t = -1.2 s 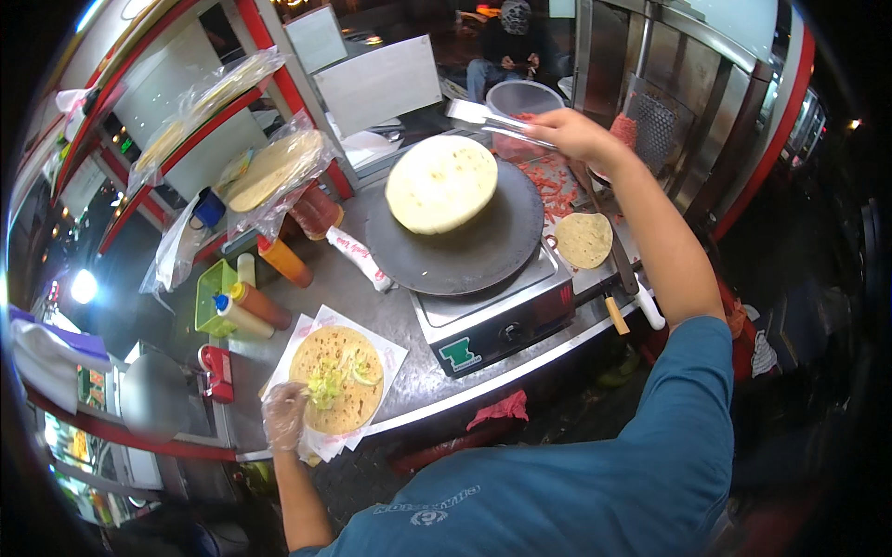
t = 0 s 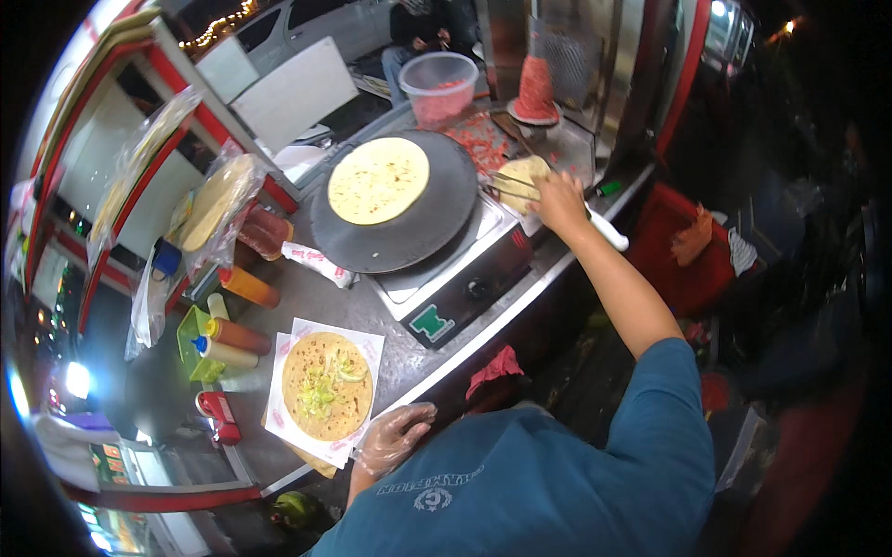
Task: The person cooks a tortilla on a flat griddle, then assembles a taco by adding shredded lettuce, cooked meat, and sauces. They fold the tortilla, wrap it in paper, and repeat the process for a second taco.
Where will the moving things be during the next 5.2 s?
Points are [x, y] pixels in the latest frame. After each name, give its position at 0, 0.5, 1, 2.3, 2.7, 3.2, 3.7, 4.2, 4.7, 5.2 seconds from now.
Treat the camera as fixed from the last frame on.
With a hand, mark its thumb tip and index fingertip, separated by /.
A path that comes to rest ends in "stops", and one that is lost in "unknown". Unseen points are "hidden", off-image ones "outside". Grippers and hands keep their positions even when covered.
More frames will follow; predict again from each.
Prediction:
metal tongs: [513, 188] [533, 198] hidden [479, 173] [453, 141] [440, 123] [380, 376] [382, 362] [495, 146] [456, 140]
portion of red meat strips: hidden hidden hidden hidden hidden [410, 127] [349, 399] [358, 389] [355, 400] [344, 395]
left hand: [432, 430]/[433, 413] [455, 431]/[457, 423] [449, 448]/[450, 443] [464, 379]/[465, 374] [449, 407]/[451, 401] [306, 436]/[273, 428] [342, 417]/[321, 401] [359, 400]/[345, 384] [342, 393]/[339, 388] [324, 396]/[322, 395]
right hand: [528, 190]/[534, 175] [465, 303]/[475, 290] [457, 297]/[467, 289] [471, 158]/[480, 173] [456, 149]/[469, 156] [446, 125]/[466, 141] [389, 387]/[384, 368] [409, 365]/[386, 342] [502, 151]/[502, 146] [467, 153]/[468, 147]

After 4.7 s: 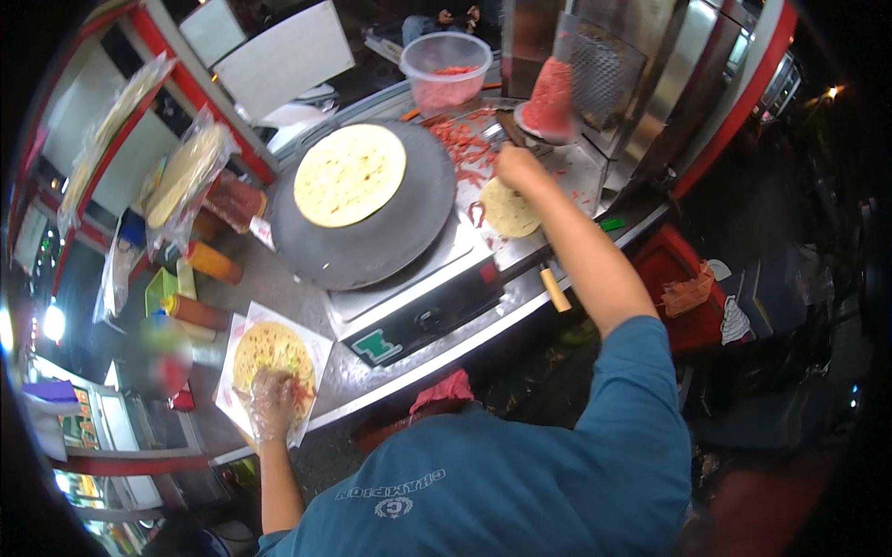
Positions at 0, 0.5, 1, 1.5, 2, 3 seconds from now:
metal tongs: [498, 146] [455, 131] [457, 91] [315, 387] [326, 356] [518, 157]
portion of red meat strips: hidden hidden [423, 97] [285, 381] [295, 375] [295, 375]
left hand: [289, 384]/[287, 378] [270, 386]/[269, 384] [247, 401]/[245, 397] [269, 406]/[263, 399] [287, 392]/[282, 383] [257, 406]/[253, 402]
right hand: [504, 155]/[504, 148] [464, 149]/[467, 141] [473, 108]/[465, 93] [332, 401]/[326, 381] [344, 378]/[342, 350] [515, 172]/[518, 170]

